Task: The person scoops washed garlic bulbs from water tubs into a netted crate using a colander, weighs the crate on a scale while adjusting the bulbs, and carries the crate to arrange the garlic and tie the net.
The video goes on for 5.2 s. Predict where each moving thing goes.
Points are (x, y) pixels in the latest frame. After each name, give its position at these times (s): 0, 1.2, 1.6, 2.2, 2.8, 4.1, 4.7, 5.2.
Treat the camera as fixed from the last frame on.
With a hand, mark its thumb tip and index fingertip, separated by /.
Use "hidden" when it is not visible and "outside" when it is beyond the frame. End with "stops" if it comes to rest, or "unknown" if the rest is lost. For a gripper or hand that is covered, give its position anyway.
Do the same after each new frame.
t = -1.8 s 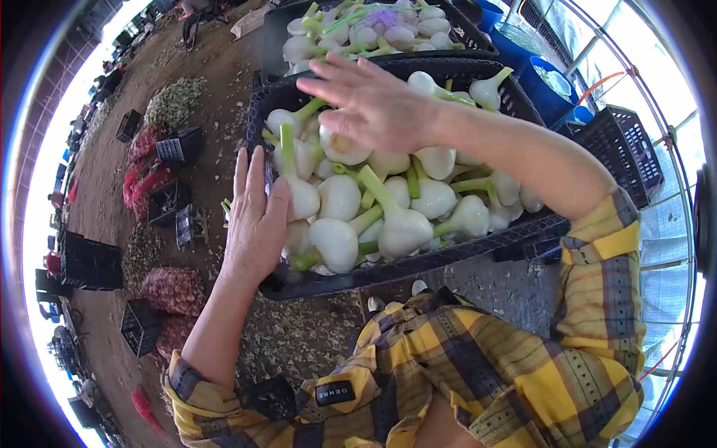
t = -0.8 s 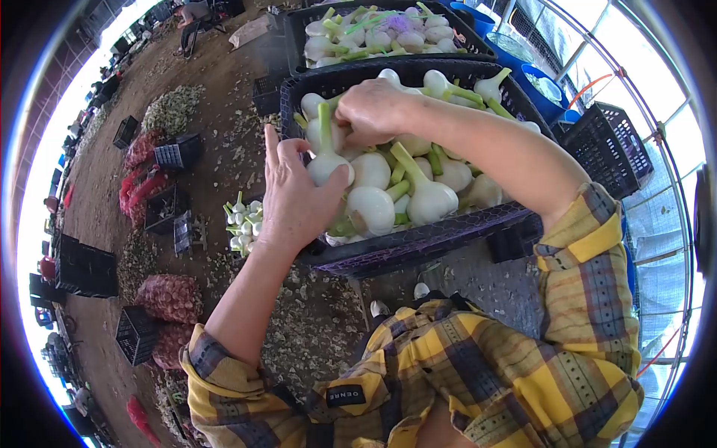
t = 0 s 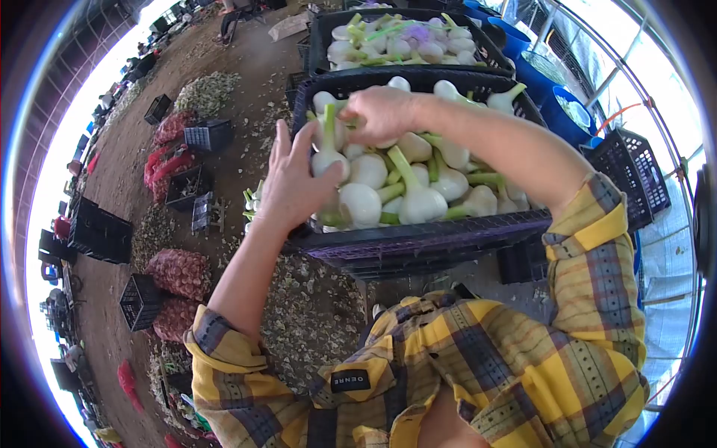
purple mesh net: (414, 243) (402, 240) (420, 228) (398, 241) (370, 227) (433, 227) (448, 214) (468, 197)
round white garlic bulb: (375, 137) (355, 122) stops
long-stemmed garlic bulb: (328, 164) (308, 160) stops
left hand: (336, 164)/(311, 128) (243, 159)/(222, 137) (243, 157)/(221, 136) (225, 153)/(245, 159) (263, 206)/(268, 211) (239, 112)/(245, 118) (280, 107)/(273, 131) (278, 122)/(263, 139)
right hand: (354, 134)/(351, 115) (528, 188)/(533, 204) (532, 94)/(531, 112) (524, 152)/(525, 133) (537, 148)/(537, 133) (538, 149)/(552, 141) (510, 97)/(499, 116) (505, 93)/(509, 106)

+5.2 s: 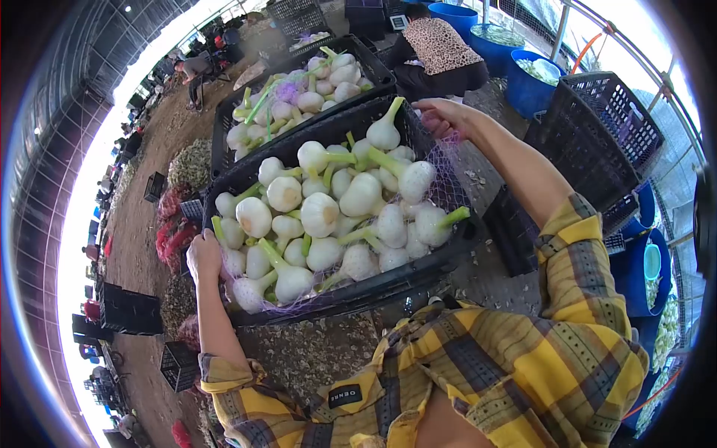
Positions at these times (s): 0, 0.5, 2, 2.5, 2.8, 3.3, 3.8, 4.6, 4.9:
purple mesh net: (387, 249) (392, 243) (296, 142) (288, 140) (293, 139) (185, 203) (235, 182) (232, 210) (219, 208)
left hand: (207, 228)/(206, 240) (204, 229)/(206, 242) (185, 187)/(188, 183) (179, 184)/(180, 183) (184, 188)/(180, 187) (124, 216)/(137, 222) (149, 249)/(151, 247) (132, 249)/(144, 244) (139, 188)/(152, 185)
right hand: (414, 104)/(422, 119) (375, 58)/(384, 59) (371, 249)/(382, 193) (375, 261)/(380, 208) (372, 269)/(382, 212) (380, 261)/(378, 215) (283, 187)/(242, 141) (275, 91)/(272, 42) (270, 303)/(257, 271)

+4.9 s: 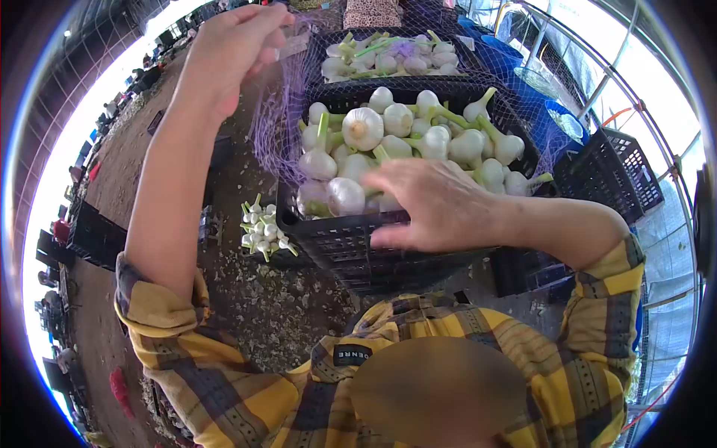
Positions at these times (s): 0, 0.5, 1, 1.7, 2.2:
purple mesh net: (370, 90) (448, 113) (308, 85) (343, 101) (376, 87)
left hand: (280, 10)/(286, 24) (383, 79)/(380, 80) (398, 128)/(364, 85) (345, 102)/(363, 109) (364, 104)/(344, 75)
right hand: (385, 230)/(374, 186) (356, 99)/(353, 67) (335, 96)/(349, 78) (434, 103)/(424, 67) (378, 84)/(383, 78)

